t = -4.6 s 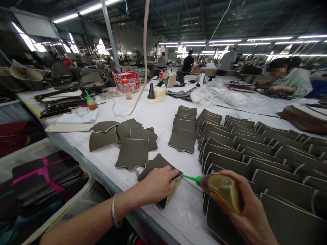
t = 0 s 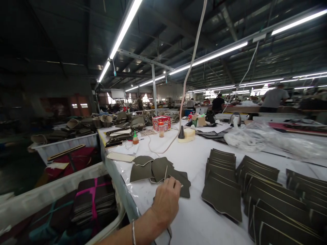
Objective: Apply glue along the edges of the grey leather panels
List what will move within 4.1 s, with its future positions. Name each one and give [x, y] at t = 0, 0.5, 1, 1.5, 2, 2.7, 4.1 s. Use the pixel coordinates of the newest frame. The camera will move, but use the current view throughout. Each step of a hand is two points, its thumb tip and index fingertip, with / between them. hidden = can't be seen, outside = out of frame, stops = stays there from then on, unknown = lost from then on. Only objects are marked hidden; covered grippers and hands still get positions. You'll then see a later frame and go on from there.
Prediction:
grey leather panel: [166, 181] [193, 223] [188, 218] stops
left hand: [173, 192]/[179, 186] outside outside/[206, 238] [201, 234]/[213, 228] [203, 236]/[213, 232] [204, 236]/[213, 233] [203, 236]/[212, 229]

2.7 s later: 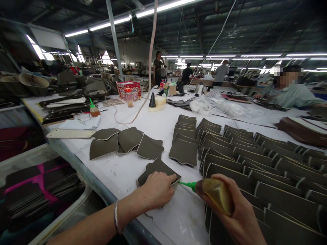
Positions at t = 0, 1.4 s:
amber glue bottle with green nozzle: [215, 194] [209, 206]
right hand: [206, 194]/[211, 179] [203, 205]/[207, 188]

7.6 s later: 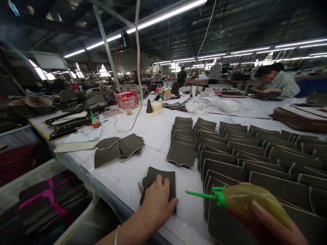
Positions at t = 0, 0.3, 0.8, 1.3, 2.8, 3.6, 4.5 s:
amber glue bottle with green nozzle: hidden [249, 205] [245, 200] [230, 195] [207, 184] [204, 195] [202, 204]
grey leather panel: [158, 185] [157, 181] [156, 181] [153, 175] [157, 175] stops
left hand: [172, 195]/[168, 185] [171, 198]/[169, 188] [171, 196]/[169, 185] [165, 185]/[169, 179] [168, 186]/[175, 183] [167, 186]/[175, 180] [167, 186]/[175, 179]

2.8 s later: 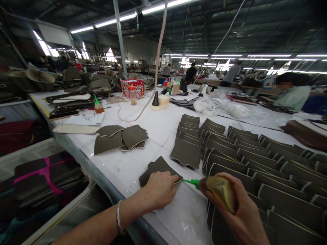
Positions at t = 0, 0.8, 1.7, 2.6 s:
amber glue bottle with green nozzle: [219, 192] [215, 203] [211, 213] [214, 205]
right hand: [210, 191]/[217, 178] [210, 197]/[213, 183] [206, 210]/[209, 191] [208, 206]/[212, 188]

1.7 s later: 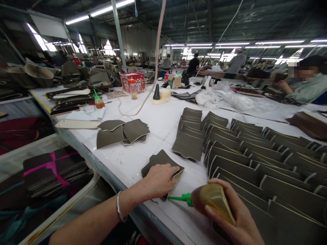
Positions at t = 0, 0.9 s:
amber glue bottle with green nozzle: [213, 202] [217, 195]

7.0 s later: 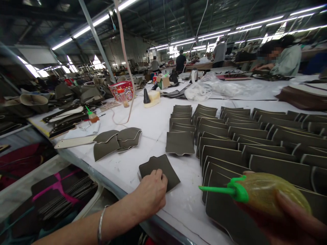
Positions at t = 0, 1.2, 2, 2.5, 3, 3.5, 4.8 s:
amber glue bottle with green nozzle: [271, 196] [204, 183] [208, 184] [208, 183] [201, 199] [202, 193] [208, 185]
left hand: [160, 195]/[164, 185] [168, 176]/[174, 174] [169, 177]/[176, 172] stops
right hand: [274, 195]/[255, 177] [199, 183]/[199, 167] [200, 184]/[204, 168] [202, 183]/[206, 169] [197, 198]/[200, 179] [195, 192]/[201, 177] [201, 183]/[205, 168]

